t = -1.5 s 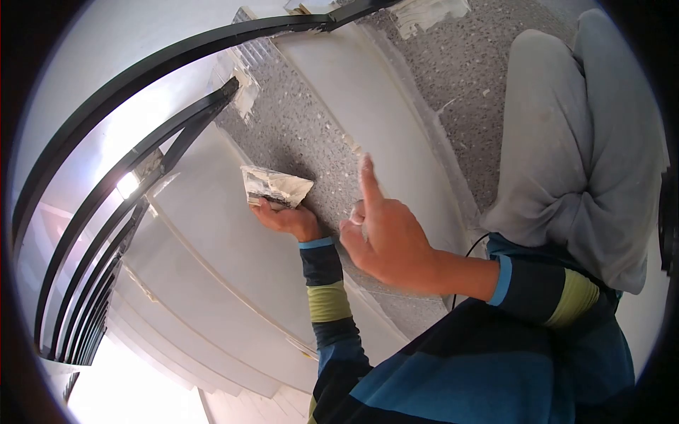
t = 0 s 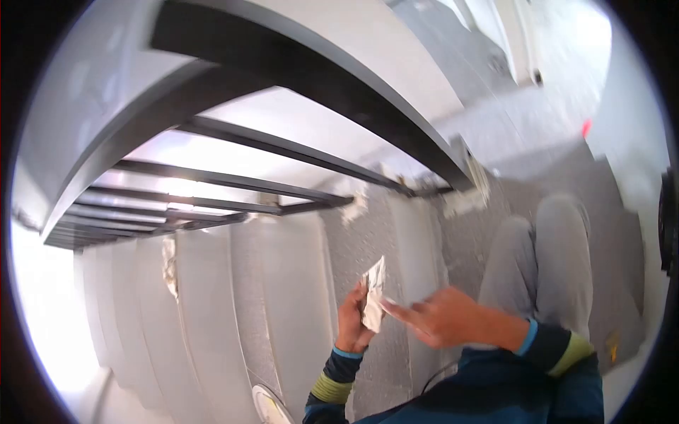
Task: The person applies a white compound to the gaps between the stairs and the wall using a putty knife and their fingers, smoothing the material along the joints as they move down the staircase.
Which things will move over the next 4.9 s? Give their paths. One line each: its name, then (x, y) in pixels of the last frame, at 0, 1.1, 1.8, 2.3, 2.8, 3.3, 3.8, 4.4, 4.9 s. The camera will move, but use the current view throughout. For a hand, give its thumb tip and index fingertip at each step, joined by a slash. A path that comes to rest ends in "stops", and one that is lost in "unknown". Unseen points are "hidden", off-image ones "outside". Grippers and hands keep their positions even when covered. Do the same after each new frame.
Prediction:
wide putty knife coated with white compound: (373, 295) (301, 328) (142, 306) (301, 260) (356, 237) (322, 219) (328, 222) (321, 222) (317, 224)
left hand: (353, 285)/(365, 274) (279, 326)/(278, 302) (134, 265)/(159, 261) (285, 231)/(305, 219) (346, 214)/(360, 206) (316, 210)/(326, 210) (322, 212)/(333, 213) (319, 210)/(331, 211) (316, 211)/(333, 208)
right hand: (418, 324)/(386, 293) (140, 67)/outside (185, 53)/outside (115, 40)/outside (391, 267)/(397, 217) (371, 294)/(398, 274) (368, 268)/(397, 253) (359, 263)/(397, 260) (360, 270)/(396, 268)

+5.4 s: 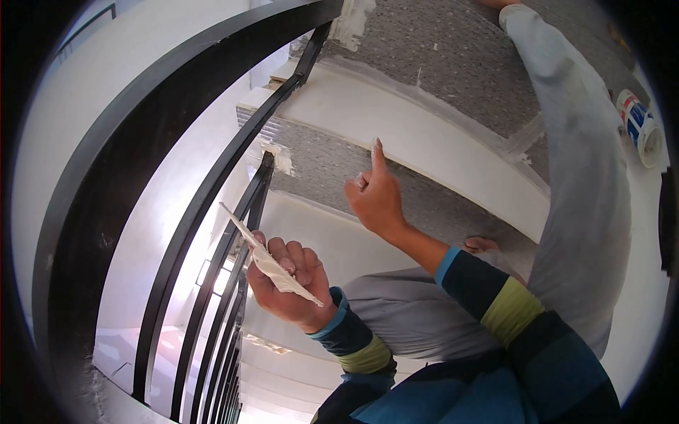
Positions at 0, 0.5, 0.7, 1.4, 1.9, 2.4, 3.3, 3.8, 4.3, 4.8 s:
wide putty knife coated with white compound: (271, 265) (270, 270) (270, 276) (270, 285) (272, 285) (272, 287) (272, 294) (272, 298) stops
left hand: (245, 254)/(258, 237) (246, 256)/(255, 238) (245, 261)/(254, 244) (247, 270)/(251, 251) (250, 274)/(253, 251) (257, 290)/(256, 250) (263, 306)/(257, 259) (268, 316)/(256, 262) (253, 299)/(253, 267) (270, 319)/(257, 265)
right hand: (353, 182)/(382, 142) (334, 187)/(350, 135) (338, 181)/(359, 132) (361, 183)/(391, 149) (333, 172)/(357, 131) (324, 172)/(347, 123) (326, 169)/(351, 131) (313, 176)/(327, 124) (317, 174)/(344, 130) (305, 174)/(319, 127)

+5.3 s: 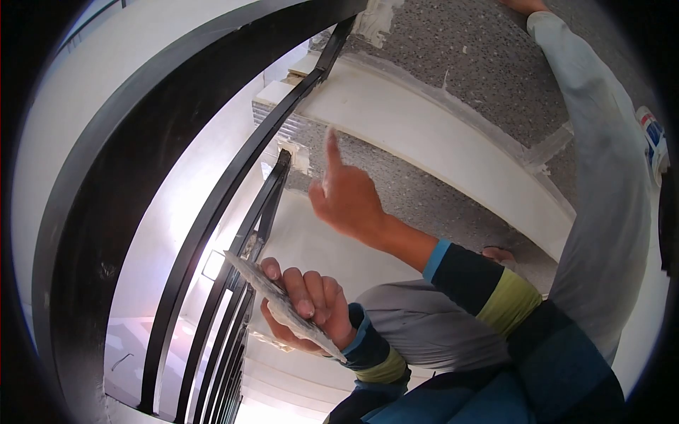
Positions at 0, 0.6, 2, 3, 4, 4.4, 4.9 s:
wide putty knife coated with white compound: (283, 307) (278, 304) (311, 246) (316, 251) (317, 266) (319, 275) (316, 286)
left hand: (275, 325)/(268, 271) (270, 319)/(265, 267) (283, 241)/(293, 226) (286, 252)/(290, 220) (288, 267)/(288, 237) (286, 275)/(288, 242) (286, 288)/(284, 250)
right hand: (321, 185)/(339, 135) (309, 171)/(324, 121) (358, 260)/(284, 223) (381, 271)/(336, 263) (376, 268)/(325, 275) (373, 271)/(299, 287) (373, 274)/(308, 270)

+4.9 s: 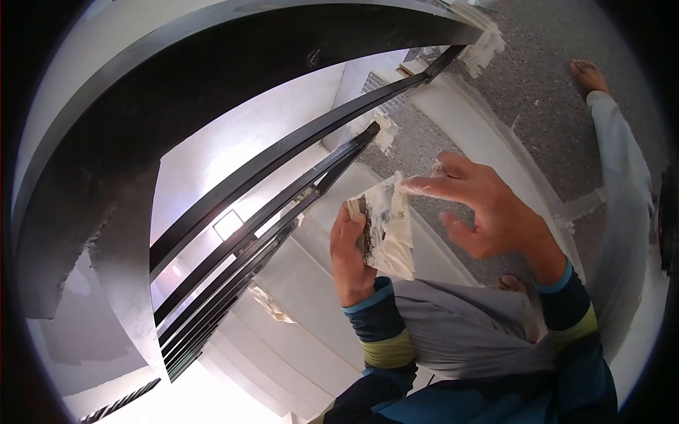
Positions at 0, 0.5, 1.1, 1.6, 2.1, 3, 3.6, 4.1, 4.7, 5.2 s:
wide putty knife coated with white compound: (383, 226) (359, 220) (366, 219) (366, 217) (371, 205) (366, 203) (368, 204) (366, 207) stops
left hand: (358, 215)/(366, 187) (334, 218)/(339, 193) (343, 212)/(347, 188) (342, 209)/(347, 187) (352, 194)/(365, 188) (353, 193)/(364, 179) (354, 193)/(365, 180) (351, 195)/(365, 181) stops
right hand: (450, 215)/(412, 183) (437, 183)/(428, 142) (409, 135)/(426, 100) (407, 127)/(421, 97) (421, 185)/(398, 131) (401, 130)/(429, 104) (401, 135)/(424, 100) (396, 134)/(422, 105) (392, 137)/(415, 105) (390, 134)/(411, 104)

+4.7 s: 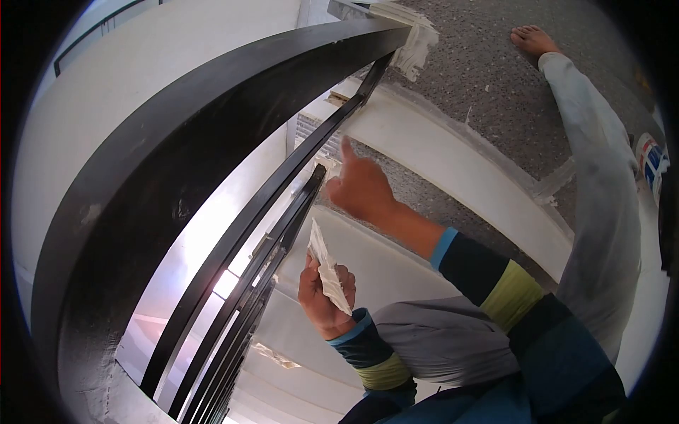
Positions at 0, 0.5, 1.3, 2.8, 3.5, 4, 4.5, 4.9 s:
wide putty knife coated with white compound: (327, 269) (328, 271) (329, 273) (330, 273) (332, 269) (310, 265) (325, 267) (328, 266)
right hand: (337, 181)/(354, 136) (333, 179)/(349, 138) (356, 170)/(361, 124) (361, 107)/(369, 94) (374, 149)/(356, 124) (390, 205)/(357, 193) (355, 146)/(356, 126) (343, 153)/(351, 127)

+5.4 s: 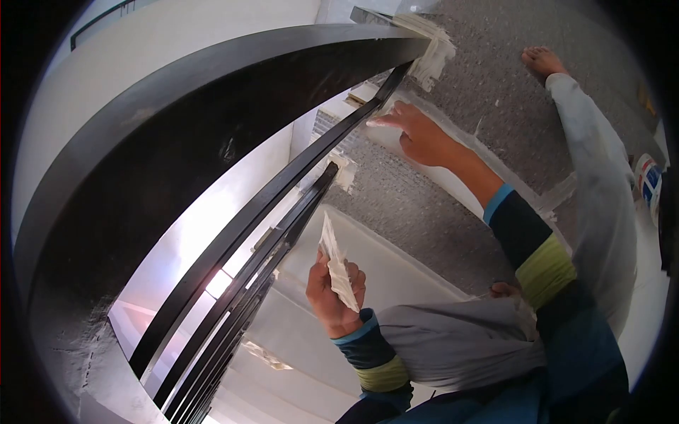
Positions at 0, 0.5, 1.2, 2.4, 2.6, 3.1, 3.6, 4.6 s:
wide putty knife coated with white compound: (336, 265) (338, 270) (339, 268) (334, 268) (334, 263) (322, 265) (312, 247) (412, 232)
left hand: (320, 259)/(329, 236) (320, 261)/(330, 240) (321, 260)/(330, 235) (318, 258)/(327, 234) (313, 253)/(326, 234) (310, 252)/(318, 233) (303, 235)/(315, 219) (389, 212)/(406, 199)
right hand: (402, 129)/(372, 116) (395, 134)/(363, 124) (395, 132)/(366, 122) (411, 140)/(380, 131) (423, 167)/(407, 133) (354, 170)/(366, 127) (381, 192)/(398, 149) (462, 278)/(428, 224)

